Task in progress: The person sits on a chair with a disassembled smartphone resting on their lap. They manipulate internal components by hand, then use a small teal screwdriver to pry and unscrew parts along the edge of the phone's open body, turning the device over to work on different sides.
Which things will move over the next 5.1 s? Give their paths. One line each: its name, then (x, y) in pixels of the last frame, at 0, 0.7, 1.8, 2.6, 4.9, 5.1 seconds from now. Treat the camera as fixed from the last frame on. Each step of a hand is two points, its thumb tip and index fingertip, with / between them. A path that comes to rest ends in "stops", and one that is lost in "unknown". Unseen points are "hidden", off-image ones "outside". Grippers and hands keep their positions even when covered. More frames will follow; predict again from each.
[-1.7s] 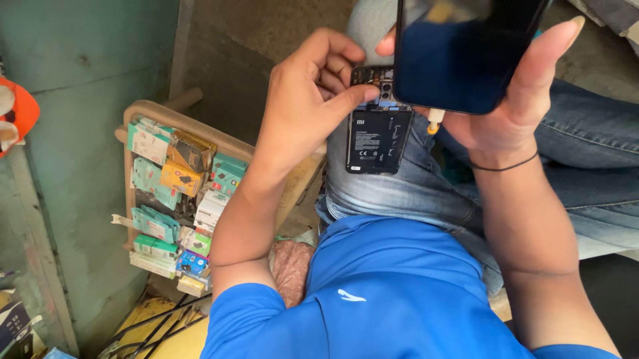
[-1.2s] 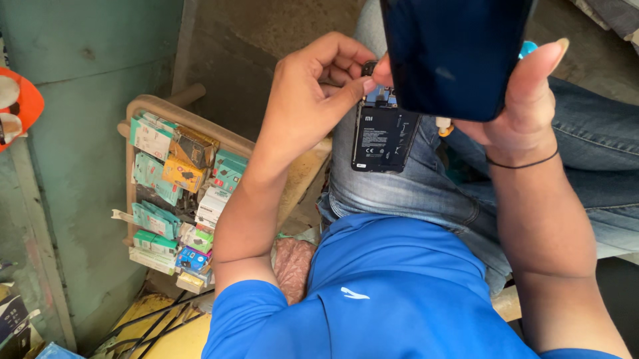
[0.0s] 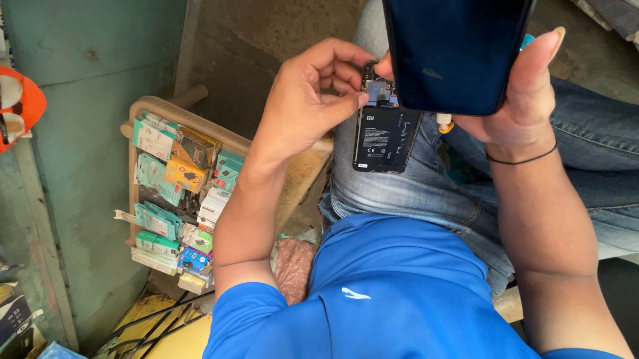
opened smartphone with exposed battery and circuit board: (386, 120) (383, 120) (386, 121) (388, 121) (431, 84) (427, 74)
small teal screwdriver: (526, 41) (528, 35) (533, 33) (538, 33) hidden hidden
left hand: (362, 99)/(366, 63) (355, 100)/(364, 61) (357, 100)/(364, 63) (363, 98)/(365, 62) (396, 47)/outside (394, 32)/outside
right hand: (562, 50)/(419, 10) (559, 45)/(413, 11) (573, 41)/(410, 13) (580, 40)/(412, 7) unknown

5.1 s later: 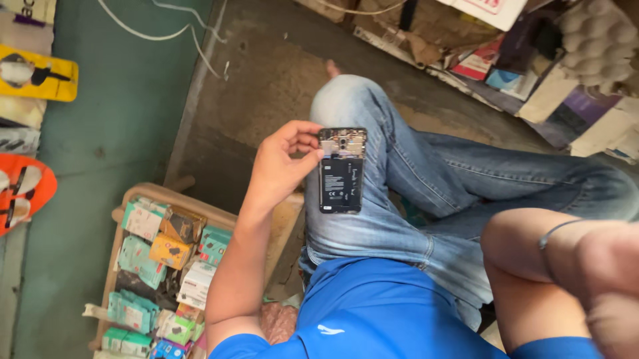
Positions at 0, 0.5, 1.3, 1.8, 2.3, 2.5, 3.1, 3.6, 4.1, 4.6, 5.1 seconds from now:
small teal screwdriver: hidden hidden outside (483, 329) (508, 312) (517, 302) (534, 269) (549, 278) (471, 214) (391, 178) (365, 182)
right hand: outside/(604, 314) outside (577, 320)/(610, 301) (633, 199)/(625, 240) outside outside outside unknown

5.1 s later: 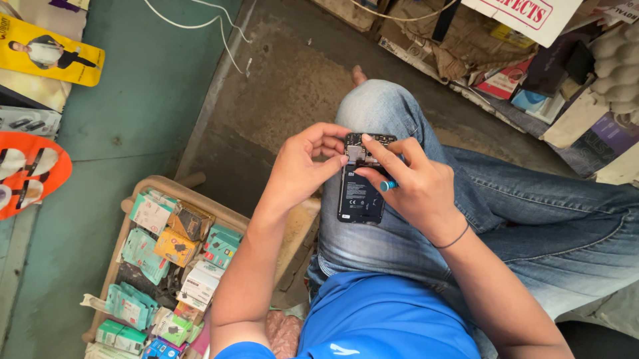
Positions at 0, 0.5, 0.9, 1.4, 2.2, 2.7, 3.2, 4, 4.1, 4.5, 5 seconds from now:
opened smartphone with exposed battery and circuit board: (363, 179) (363, 179) (363, 180) (365, 181) (366, 180) (383, 218) (393, 282) (398, 298) (398, 299) (398, 298) (377, 266)
small teal screwdriver: (387, 185) (387, 172) (391, 166) (391, 163) (432, 147) (464, 171) (496, 233) (514, 267) (517, 267) (517, 263) (468, 251)
left hand: (345, 159)/(349, 136) (344, 160)/(347, 137) (344, 159)/(350, 136) (342, 161)/(349, 137) (347, 152)/(346, 140) (354, 184)/(355, 164) (396, 258)/(378, 259) (400, 287)/(378, 289) (402, 288)/(381, 289) (399, 288)/(380, 286) (352, 271)/(344, 251)
right hand: (361, 172)/(364, 139) (359, 170)/(366, 136) (368, 171)/(368, 136) (370, 171)/(369, 136) (395, 150)/(400, 137) (415, 182)/(417, 177) (451, 243)/(436, 230) (447, 271)/(442, 251) (448, 272)/(443, 252) (446, 271)/(443, 253) (408, 263)/(400, 242)

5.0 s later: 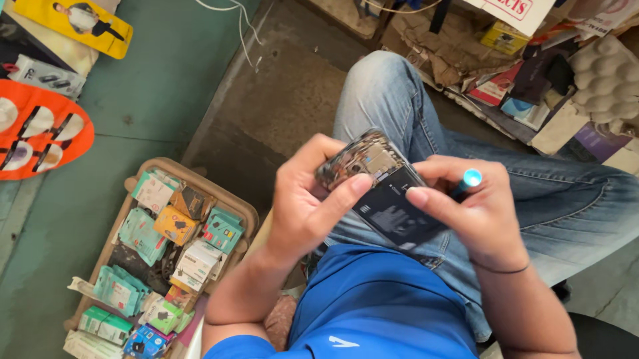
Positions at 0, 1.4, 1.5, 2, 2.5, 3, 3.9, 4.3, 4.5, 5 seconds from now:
opened smartphone with exposed battery and circuit board: (384, 189) (369, 198) (369, 198) (367, 193) (368, 187) (377, 193) (375, 200) stops
small teal screwdriver: (467, 182) (442, 161) (441, 161) (439, 158) (444, 156) (447, 155) (453, 167) stops
left hand: (365, 175)/(358, 160) (342, 168)/(342, 156) (342, 166)/(342, 154) (343, 162)/(340, 147) (345, 153)/(338, 125) (351, 159)/(353, 156) (357, 169)/(359, 163) (352, 161)/(355, 166) (357, 163)/(354, 165) (357, 163)/(355, 162)
right hand: (412, 198)/(405, 182) (392, 187)/(384, 168) (391, 186)/(384, 167) (389, 182)/(385, 163) (392, 182)/(386, 165) (401, 176)/(387, 163) (398, 167)/(390, 156) stops

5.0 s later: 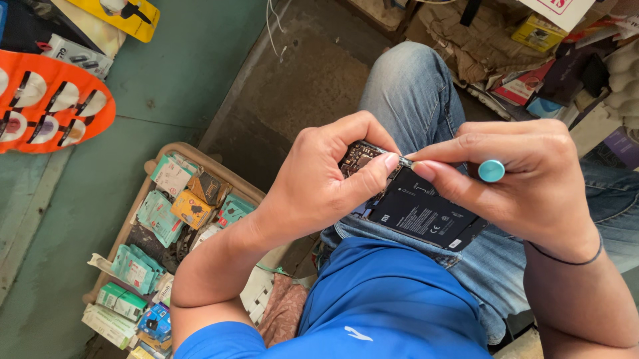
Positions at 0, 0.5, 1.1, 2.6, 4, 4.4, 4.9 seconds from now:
opened smartphone with exposed battery and circuit board: (407, 197) (405, 199) (407, 195) (407, 202) (422, 222) (415, 232) (413, 238)
small teal screwdriver: (490, 171) (486, 176) (485, 162) (492, 180) (500, 148) (500, 216) (501, 230)
left hand: (394, 162)/(390, 160) (392, 165)/(386, 161) (389, 163)/(390, 161) (390, 185)/(389, 172) (386, 254)/(399, 146) (371, 260)/(391, 158) (375, 262)/(392, 163)
right hand: (427, 167)/(421, 156) (422, 170)/(417, 158) (418, 170)/(421, 161) (422, 183)/(424, 171) (439, 177)/(433, 180) (434, 186)/(434, 175) (433, 191)/(429, 181)

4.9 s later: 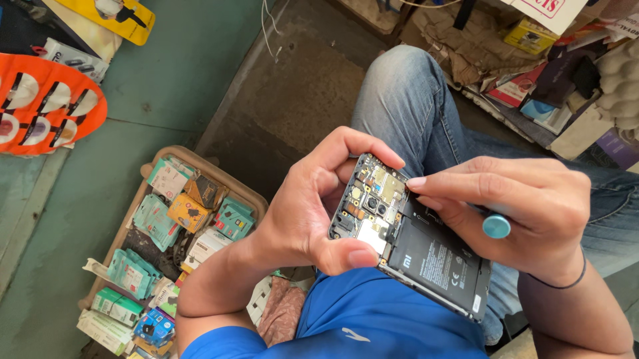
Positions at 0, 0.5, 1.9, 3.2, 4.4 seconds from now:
opened smartphone with exposed battery and circuit board: (409, 235) (410, 241) (418, 253) (421, 256) (412, 213)
small teal screwdriver: (495, 225) (495, 250) (511, 225) (508, 178) (529, 186)
left hand: (371, 260)/(387, 162) (386, 272)/(389, 169) (386, 301)/(401, 190) (382, 307)/(399, 199) (383, 251)/(404, 162)
right hand: (428, 188)/(423, 179) (432, 197)/(428, 185) (439, 205)/(439, 196) (437, 207)/(434, 200) (439, 210)/(442, 189)

